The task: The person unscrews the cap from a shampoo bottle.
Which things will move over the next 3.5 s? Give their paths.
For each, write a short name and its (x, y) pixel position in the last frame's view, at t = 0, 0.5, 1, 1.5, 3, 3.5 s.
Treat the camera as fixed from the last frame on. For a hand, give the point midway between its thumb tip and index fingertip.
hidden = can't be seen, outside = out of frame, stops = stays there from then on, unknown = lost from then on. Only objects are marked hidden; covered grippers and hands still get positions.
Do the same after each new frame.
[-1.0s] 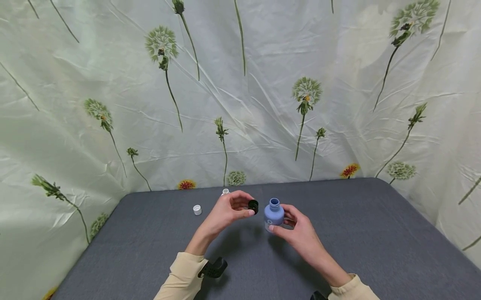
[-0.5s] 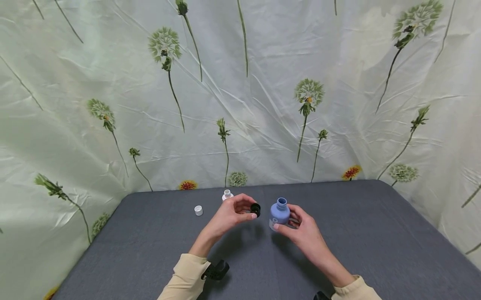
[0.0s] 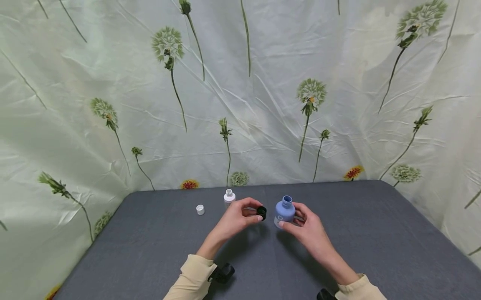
blue shampoo bottle: (285, 212) (289, 208) (297, 204) (303, 201) (321, 197) (320, 196)
black bottle cap: (262, 212) (264, 210) (272, 210) (280, 208) (294, 204) (296, 205)
left hand: (261, 215) (264, 213) (271, 212) (279, 211) (293, 207) (295, 208)
right hand: (281, 212) (286, 208) (294, 205) (301, 202) (319, 198) (318, 197)

